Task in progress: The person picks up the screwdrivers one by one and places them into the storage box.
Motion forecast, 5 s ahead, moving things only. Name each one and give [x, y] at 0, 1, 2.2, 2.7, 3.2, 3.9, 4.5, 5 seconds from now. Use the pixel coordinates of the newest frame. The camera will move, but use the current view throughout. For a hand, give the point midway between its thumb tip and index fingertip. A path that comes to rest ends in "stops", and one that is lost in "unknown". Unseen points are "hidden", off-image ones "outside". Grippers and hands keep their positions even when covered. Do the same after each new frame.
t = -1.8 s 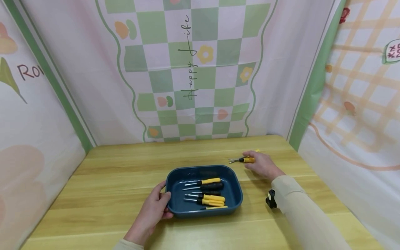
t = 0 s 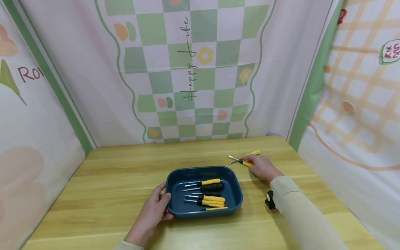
yellow and black flathead screwdriver: [242, 162] [242, 164] [238, 161] [236, 159] [235, 158] [229, 160] [226, 161] [223, 163]
right hand: [255, 164] [255, 167] [251, 164] [249, 161] [247, 161] [242, 162] [239, 164] [236, 165]

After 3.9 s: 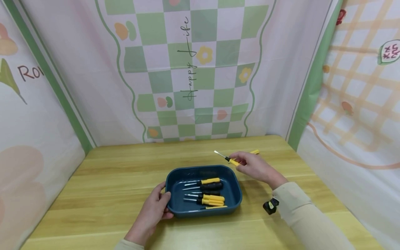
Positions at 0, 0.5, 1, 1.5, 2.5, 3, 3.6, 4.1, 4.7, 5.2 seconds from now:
yellow and black flathead screwdriver: [229, 160] [225, 161] [223, 162] [220, 164] [216, 169] [213, 174] [210, 178] [209, 182] [207, 188] [205, 192]
right hand: [242, 162] [238, 164] [235, 165] [233, 167] [229, 171] [226, 175] [224, 179] [222, 183] [220, 188] [219, 192]

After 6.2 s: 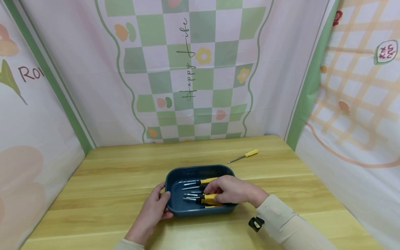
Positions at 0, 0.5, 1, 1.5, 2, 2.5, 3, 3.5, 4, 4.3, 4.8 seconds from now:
yellow and black flathead screwdriver: [204, 197] [204, 200] [206, 204] stops

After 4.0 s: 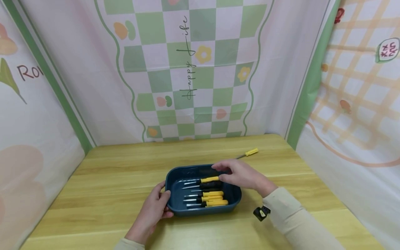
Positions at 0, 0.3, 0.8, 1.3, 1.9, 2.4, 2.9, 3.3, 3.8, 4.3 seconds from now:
right hand: [224, 172] [226, 168] [231, 162] [235, 159] [240, 156] [242, 156] [245, 155] [247, 154] stops

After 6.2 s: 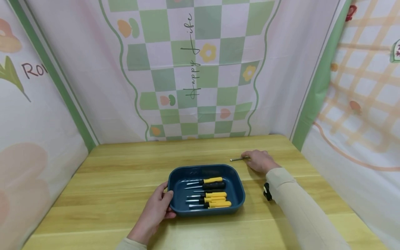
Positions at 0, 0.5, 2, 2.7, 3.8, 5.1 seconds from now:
thin yellow-handled screwdriver: [246, 158] [249, 161] [245, 164] [243, 160] [234, 159] [221, 164]
right hand: [253, 160] [254, 161] [251, 164] [249, 159] [240, 158] [227, 164]

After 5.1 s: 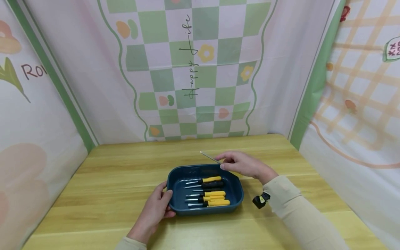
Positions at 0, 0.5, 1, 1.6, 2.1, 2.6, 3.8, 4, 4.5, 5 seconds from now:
thin yellow-handled screwdriver: [219, 163] [216, 167] [211, 172] [207, 178] [206, 185] [207, 187] [207, 189] stops
right hand: [226, 163] [220, 166] [216, 172] [212, 179] [212, 185] [212, 185] [216, 183] [216, 183] [214, 181] [214, 176]

